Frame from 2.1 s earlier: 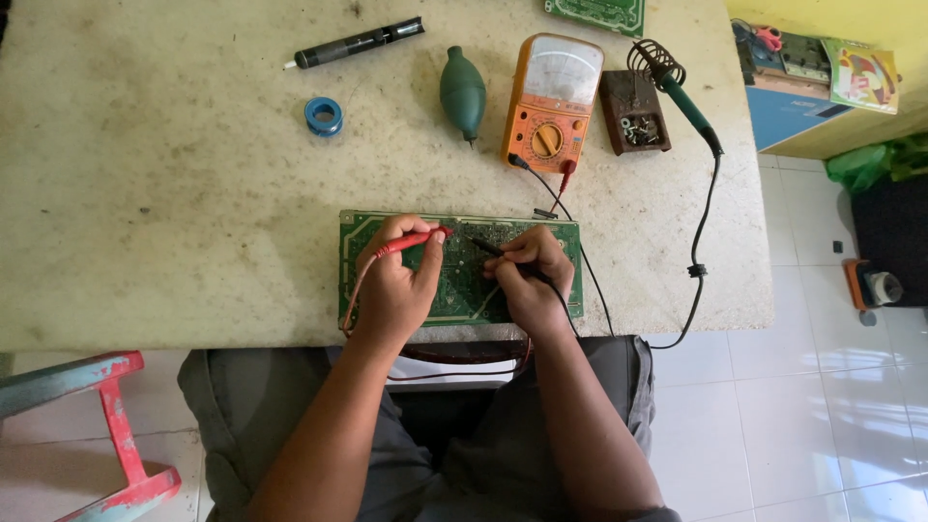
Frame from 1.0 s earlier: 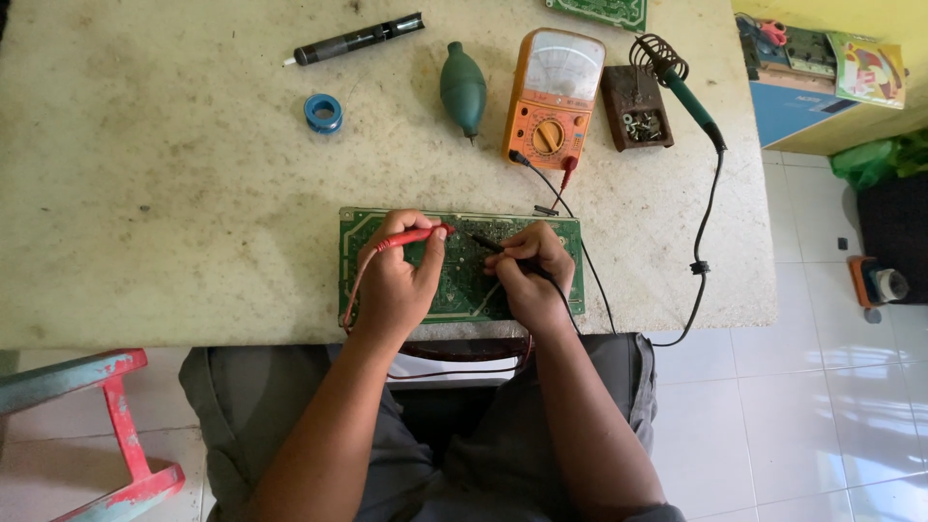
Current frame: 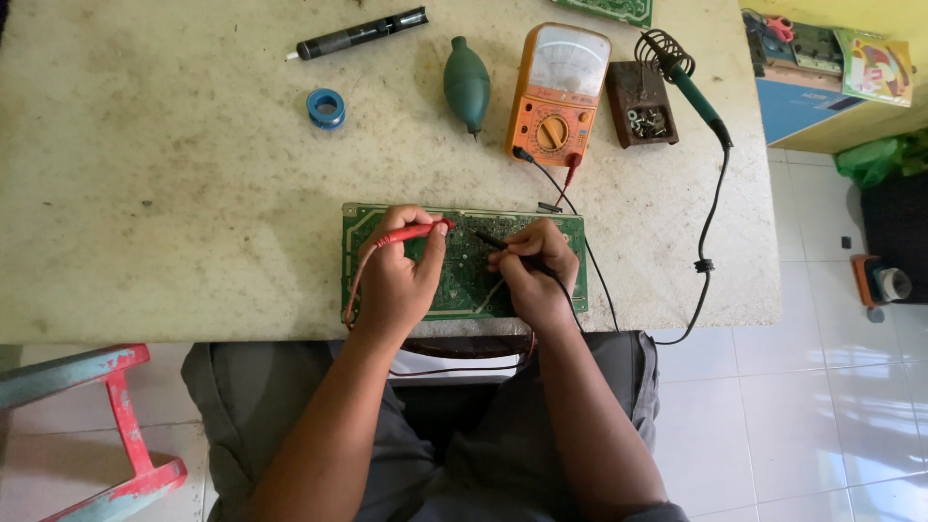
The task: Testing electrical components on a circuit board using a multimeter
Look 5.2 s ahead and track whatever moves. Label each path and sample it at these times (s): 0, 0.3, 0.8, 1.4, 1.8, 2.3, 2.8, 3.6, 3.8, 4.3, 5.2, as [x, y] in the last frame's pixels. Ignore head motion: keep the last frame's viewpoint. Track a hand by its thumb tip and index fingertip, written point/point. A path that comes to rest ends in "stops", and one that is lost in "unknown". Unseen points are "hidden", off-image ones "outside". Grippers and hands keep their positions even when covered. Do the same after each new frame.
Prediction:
red multimeter probe: [416, 231] [416, 231] [416, 231] [418, 233] [426, 237] [431, 237] [429, 236] [438, 240] stops
left hand: [439, 226]/[428, 225] [439, 226]/[428, 225] [440, 227]/[429, 226] [441, 228]/[431, 227] [451, 231]/[438, 228] [455, 231]/[449, 228] [454, 231]/[447, 225] [464, 235]/[453, 230] [464, 235]/[455, 230] [465, 236]/[464, 229] [465, 239]/[464, 231]

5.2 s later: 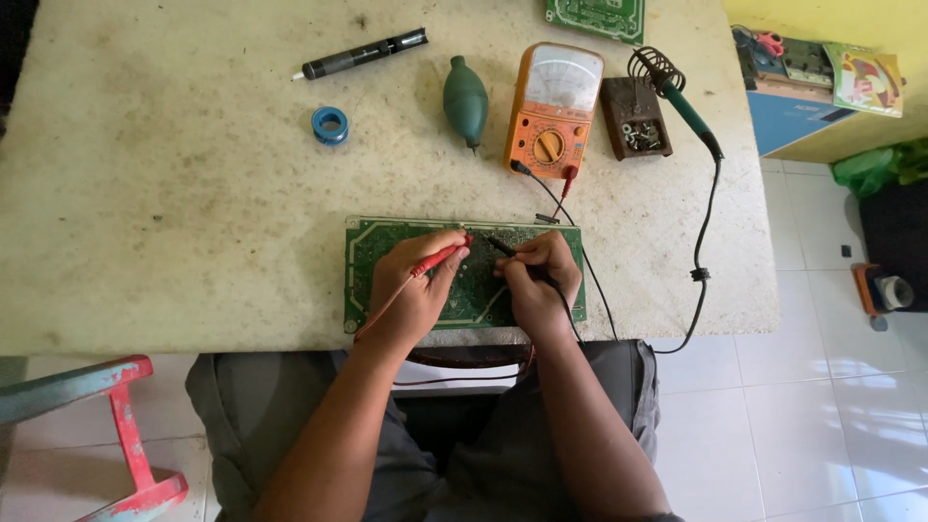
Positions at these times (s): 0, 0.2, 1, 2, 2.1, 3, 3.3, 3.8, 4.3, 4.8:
black multimeter probe: [516, 255] [517, 256] [517, 256] [616, 226] [605, 235] [534, 254] stops
left hand: [464, 250]/[464, 242] [464, 249]/[466, 243] [464, 251]/[464, 242] [461, 251]/[463, 244] [462, 250]/[464, 241] [463, 251]/[463, 245] [466, 252]/[464, 246] [478, 260]/[479, 252] stops
right hand: [514, 260]/[521, 266] [513, 261]/[520, 267] [513, 262]/[522, 271] [618, 237]/[634, 254] [607, 239]/[623, 254] [529, 259]/[533, 259] stops

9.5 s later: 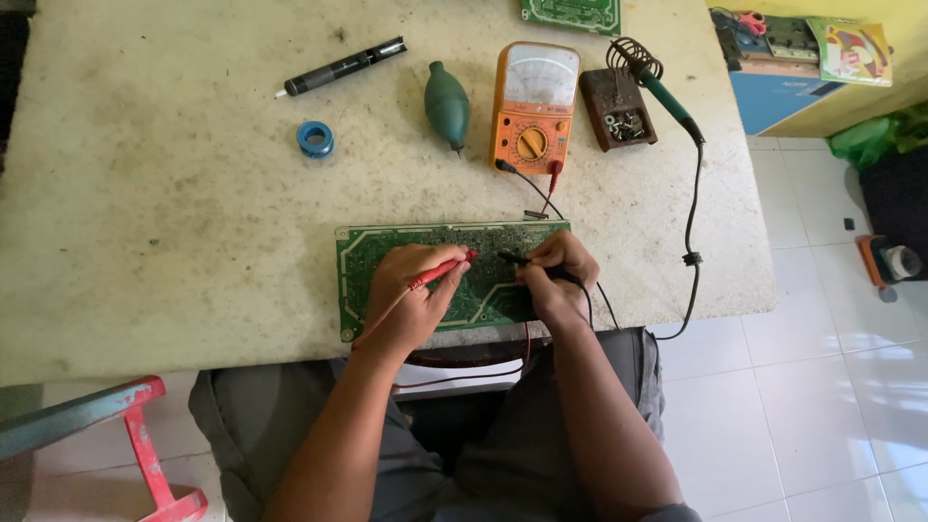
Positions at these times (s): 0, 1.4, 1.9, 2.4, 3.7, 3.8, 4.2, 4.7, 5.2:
left hand: [466, 262]/[467, 258] [471, 275]/[471, 273] [471, 275]/[471, 272] [469, 274]/[470, 271] [470, 273]/[471, 270] [472, 272]/[473, 269] [480, 276]/[480, 266] stops
right hand: [527, 265]/[534, 262] [528, 265]/[534, 267] [526, 263]/[536, 266] [546, 260]/[550, 255] [526, 280]/[531, 284] [526, 281]/[531, 285] [526, 279]/[532, 284] stops

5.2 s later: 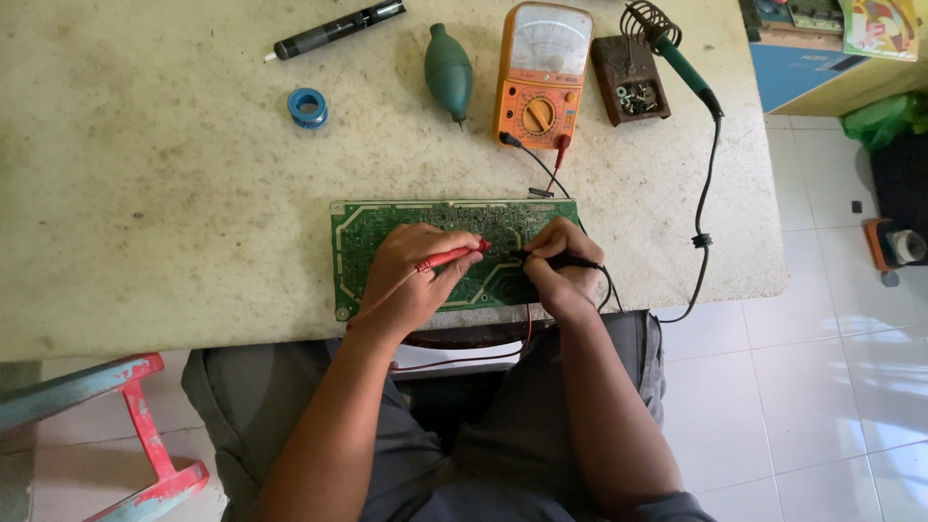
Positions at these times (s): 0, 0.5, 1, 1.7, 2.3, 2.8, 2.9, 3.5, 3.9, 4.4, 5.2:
red multimeter probe: [451, 255] [451, 255] [452, 255] [444, 247] stops
left hand: [482, 250]/[483, 244] [482, 252]/[482, 245] [481, 251]/[483, 244] [474, 244]/[474, 235] stops
right hand: [532, 257]/[539, 260] [529, 247]/[533, 242] [528, 249]/[535, 252] stops

